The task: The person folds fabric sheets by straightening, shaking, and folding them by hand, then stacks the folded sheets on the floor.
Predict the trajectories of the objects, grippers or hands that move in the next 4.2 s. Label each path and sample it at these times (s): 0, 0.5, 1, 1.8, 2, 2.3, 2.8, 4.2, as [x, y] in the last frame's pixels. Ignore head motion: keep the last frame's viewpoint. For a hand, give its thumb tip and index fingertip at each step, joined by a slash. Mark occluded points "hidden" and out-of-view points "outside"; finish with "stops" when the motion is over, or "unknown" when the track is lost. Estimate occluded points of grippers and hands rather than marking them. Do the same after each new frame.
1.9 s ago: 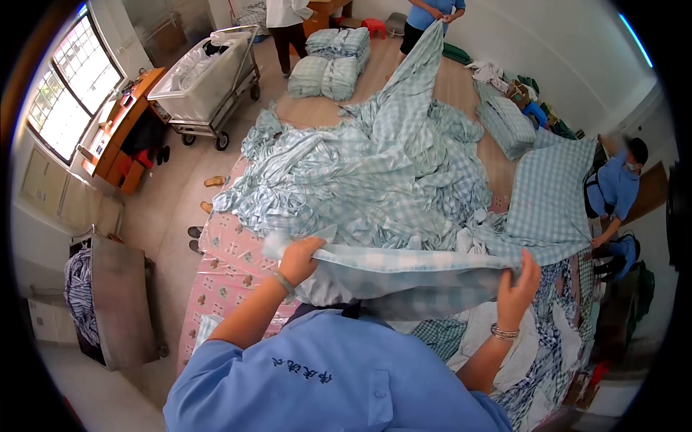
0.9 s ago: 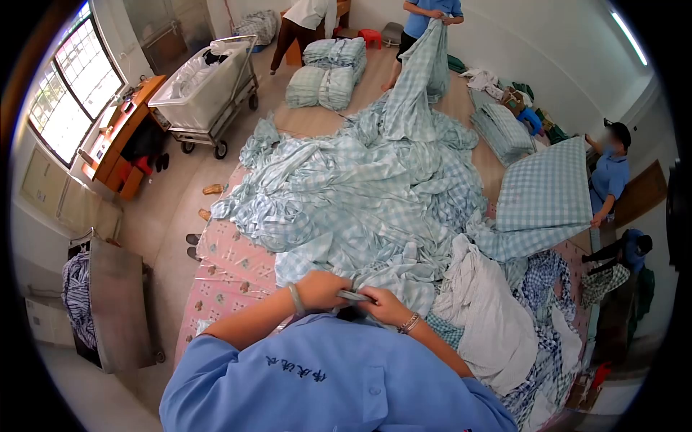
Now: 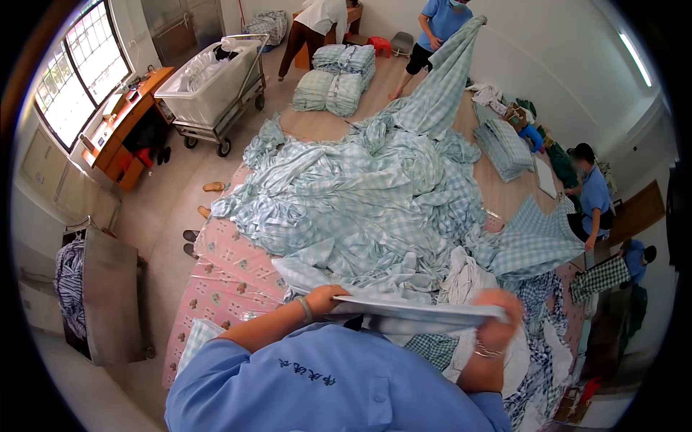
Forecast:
pale green checked sheet with red lettering: [411, 315] [400, 310] [409, 313] [428, 313] [415, 308] [376, 305] [415, 323] [386, 295]
left hand: [343, 300]/[348, 297] [383, 305]/[381, 303] [366, 306]/[369, 303] [296, 261]/[304, 258] [283, 257]/[291, 250] [251, 257]/[259, 254] [250, 276]/[257, 276] [383, 287]/[393, 283]
right hand: [479, 312]/[478, 303] [414, 321]/[415, 294] [451, 319]/[448, 311] [571, 323]/[567, 317] [536, 311]/[534, 311] [476, 318]/[478, 314] [544, 317]/[543, 302] [397, 288]/[398, 272]

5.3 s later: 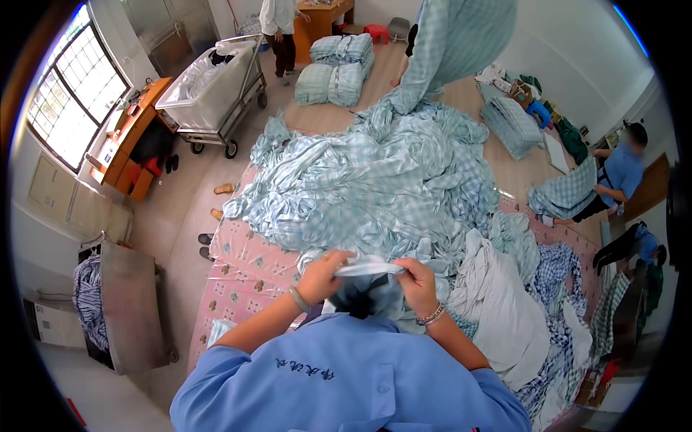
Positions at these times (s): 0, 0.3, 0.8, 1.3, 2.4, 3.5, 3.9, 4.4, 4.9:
pale green checked sheet with red lettering: [368, 279] [364, 276] [361, 279] [411, 284] [478, 293] [309, 292] [310, 295] [282, 309] [270, 295]
left hand: [343, 274]/[352, 261] [317, 268]/[320, 263] [295, 275]/[299, 264] [275, 305]/[278, 307] [511, 174]/[514, 170] [295, 276]/[297, 271] [264, 287]/[270, 283] [175, 347]/[191, 327] [89, 247]/[112, 249]
right hand: [395, 272]/[394, 264] [395, 264]/[393, 256] [426, 264]/[427, 259] [556, 268]/[557, 268] [558, 397]/[559, 397] [313, 263]/[312, 256] [351, 312]/[350, 305] [369, 301]/[367, 297] [375, 331]/[375, 329]

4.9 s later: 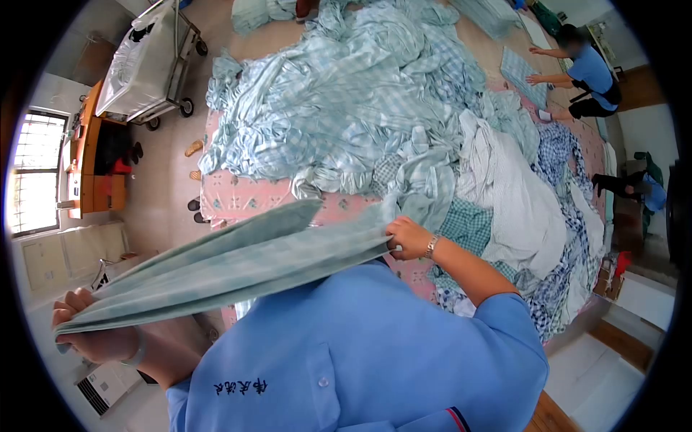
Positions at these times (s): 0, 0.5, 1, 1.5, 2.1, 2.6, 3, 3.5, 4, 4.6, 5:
pale green checked sheet with red lettering: [259, 259] [254, 261] [238, 276] [230, 285] [228, 280] [237, 245] [235, 266] [248, 204] [104, 73] [244, 124] [261, 105]
right hand: [395, 247]/[395, 244] [381, 241]/[379, 237] [365, 211]/[363, 207] [353, 223]/[349, 223] [357, 227]/[353, 226] [424, 203]/[425, 201] [403, 267]/[403, 262] [445, 141]/[446, 141] [650, 112]/[650, 100] [391, 166]/[393, 167] [364, 86]/[365, 87]

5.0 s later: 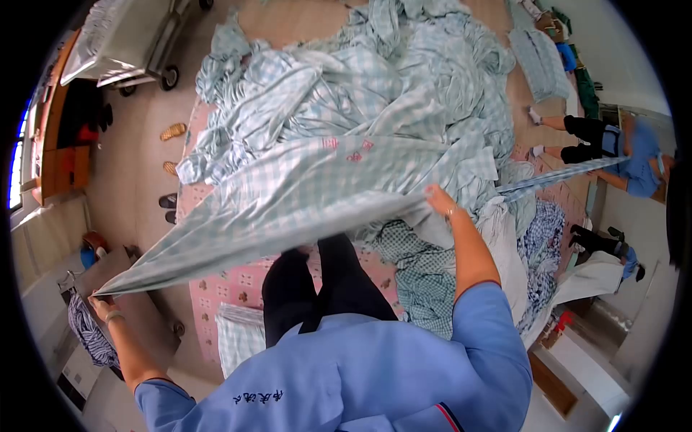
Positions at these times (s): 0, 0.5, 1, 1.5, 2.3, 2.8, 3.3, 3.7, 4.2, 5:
pale green checked sheet with red lettering: [297, 205] [287, 190] [295, 183] [273, 209] [241, 221] [251, 302] [169, 349] [166, 385] [171, 391] [258, 387]
left hand: [89, 295]/[93, 289] [100, 243]/[96, 243] [216, 215]/[219, 215] [312, 241]/[316, 230] [189, 329]/[195, 307] [203, 401]/[205, 388] outside outside unknown
right hand: [426, 196]/[425, 194] [366, 135]/[368, 134] [366, 151]/[368, 150] [305, 261]/[303, 256] [364, 408]/[361, 363] outside unknown

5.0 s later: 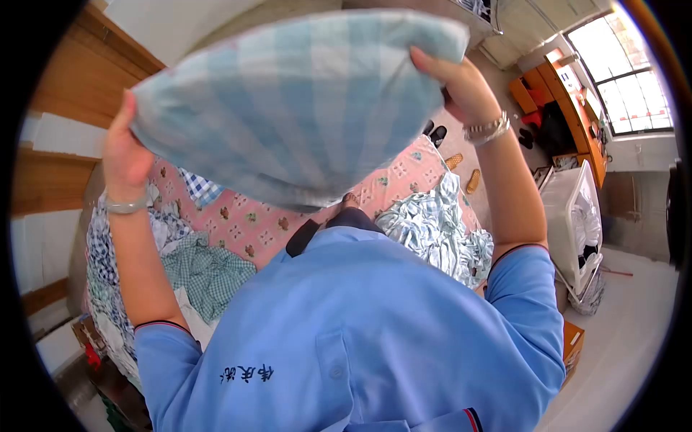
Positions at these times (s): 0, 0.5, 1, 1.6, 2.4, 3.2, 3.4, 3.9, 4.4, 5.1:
pale green checked sheet with red lettering: [303, 113] [263, 166] [301, 247] [217, 175] [204, 169] [209, 148] [202, 146] stops
left hand: [127, 93]/[158, 77] [113, 252]/[121, 235] [196, 347]/[200, 333] [76, 242]/[84, 233] [152, 291]/[151, 284] [119, 161]/[119, 162] [106, 142]/[105, 144] [204, 267]/[211, 269] [261, 311]/[262, 308] [347, 270]/[345, 267]
right hand: [424, 43]/[410, 43] [281, 167]/[277, 155] [303, 237]/[295, 222] [137, 93]/[144, 92] [213, 224]/[213, 215] [181, 89]/[188, 88] [171, 70]/[176, 64] [212, 134]/[218, 134] [172, 228]/[175, 224] [258, 336]/[257, 334]

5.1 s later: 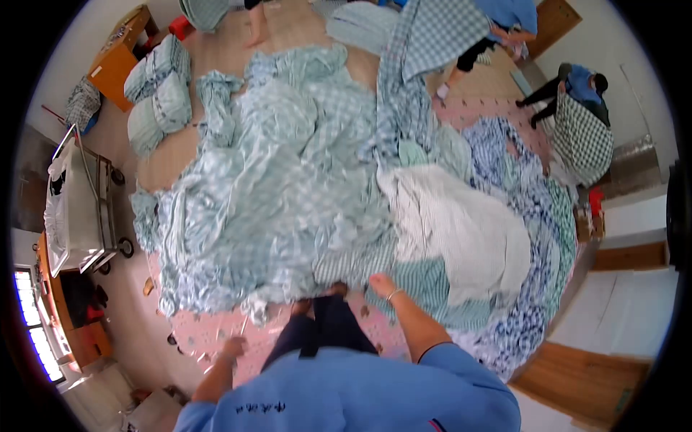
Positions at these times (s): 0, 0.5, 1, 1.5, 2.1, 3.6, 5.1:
pale green checked sheet: hidden [351, 221] [353, 216] [362, 223] [391, 230] outside [294, 418]
left hand: [242, 339]/[245, 338] [275, 318]/[278, 320] [269, 328]/[272, 330] [315, 274]/[322, 278] [400, 255]/[392, 263] outside [269, 423]/[265, 415]
right hand: [368, 280]/[371, 277] [337, 235]/[349, 224] [351, 222]/[352, 222] [377, 258]/[378, 257] [398, 279]/[399, 281] outside outside

